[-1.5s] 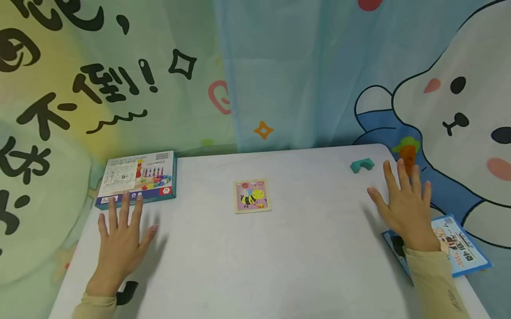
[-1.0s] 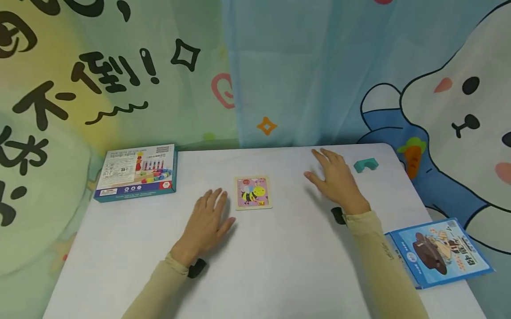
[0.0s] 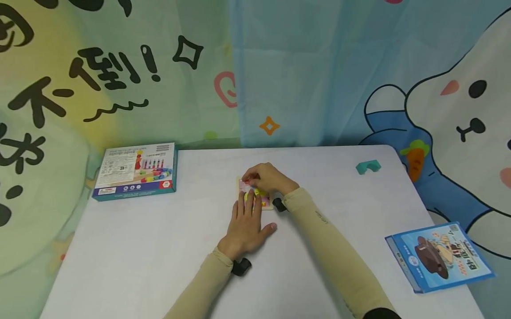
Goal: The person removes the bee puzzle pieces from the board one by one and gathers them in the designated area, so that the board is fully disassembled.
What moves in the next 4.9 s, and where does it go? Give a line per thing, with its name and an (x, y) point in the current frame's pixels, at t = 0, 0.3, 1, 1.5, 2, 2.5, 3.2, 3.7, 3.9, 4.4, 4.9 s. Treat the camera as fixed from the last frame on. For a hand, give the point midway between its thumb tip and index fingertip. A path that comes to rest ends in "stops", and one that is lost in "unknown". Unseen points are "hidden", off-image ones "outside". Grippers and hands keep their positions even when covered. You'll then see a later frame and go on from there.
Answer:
pink corner puzzle piece with red logo: (245, 183) (245, 183) (245, 183) (244, 183) (244, 182) (242, 183) (240, 184) (240, 185) (239, 186) (250, 176) (271, 170)
right hand: (254, 180) (252, 180) (250, 181) (249, 182) (249, 181) (247, 183) (246, 182) (246, 182) (246, 182) (254, 173) (279, 166)

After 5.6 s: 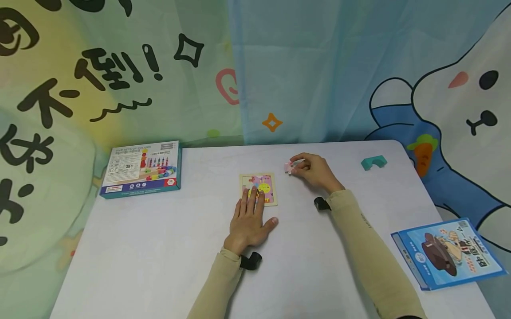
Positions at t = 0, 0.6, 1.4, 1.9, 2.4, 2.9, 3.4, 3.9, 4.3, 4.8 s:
right hand: (297, 166) (299, 168) (298, 170) (298, 171) (298, 171) (298, 171) (298, 171) (298, 172) (294, 168) (263, 177)

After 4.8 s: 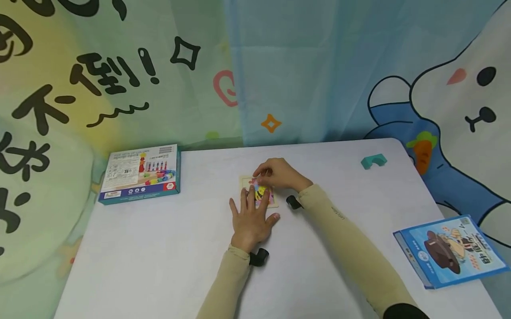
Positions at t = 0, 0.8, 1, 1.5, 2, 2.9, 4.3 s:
pink edge puzzle piece with red marks: (255, 182) (256, 182) (255, 182) (255, 182) (255, 182) (257, 174) (300, 170)
right hand: (263, 178) (260, 181) (260, 181) (259, 179) (261, 181) (264, 174) (309, 165)

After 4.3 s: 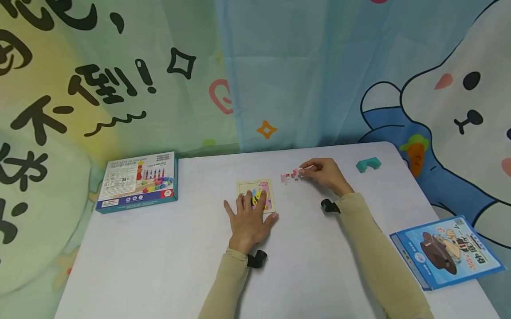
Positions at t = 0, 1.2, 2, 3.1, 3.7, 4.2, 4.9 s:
right hand: (305, 169) (310, 173) (310, 176) (310, 175) (276, 182) (269, 185) (269, 185)

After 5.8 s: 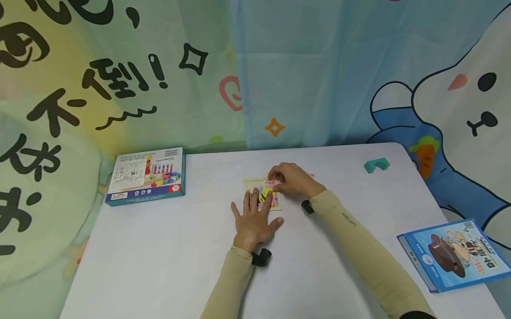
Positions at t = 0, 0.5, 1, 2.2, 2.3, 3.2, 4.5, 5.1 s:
pink corner puzzle piece with yellow patch: (272, 184) (270, 185) (270, 185) (271, 184) (271, 184) (272, 187) (307, 168) (326, 173)
right hand: (277, 184) (275, 186) (276, 186) (276, 188) (275, 188) (274, 188) (312, 169) (330, 172)

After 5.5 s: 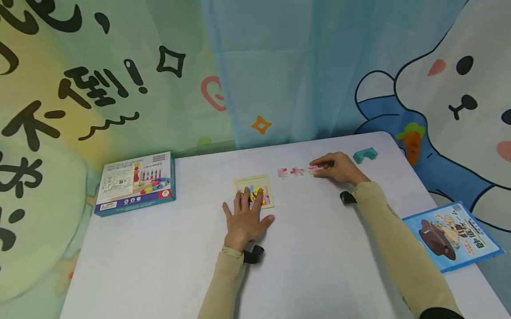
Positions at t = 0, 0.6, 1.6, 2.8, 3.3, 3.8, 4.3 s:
right hand: (318, 168) (319, 169) (317, 168) (316, 168) (313, 162) (264, 171) (246, 189)

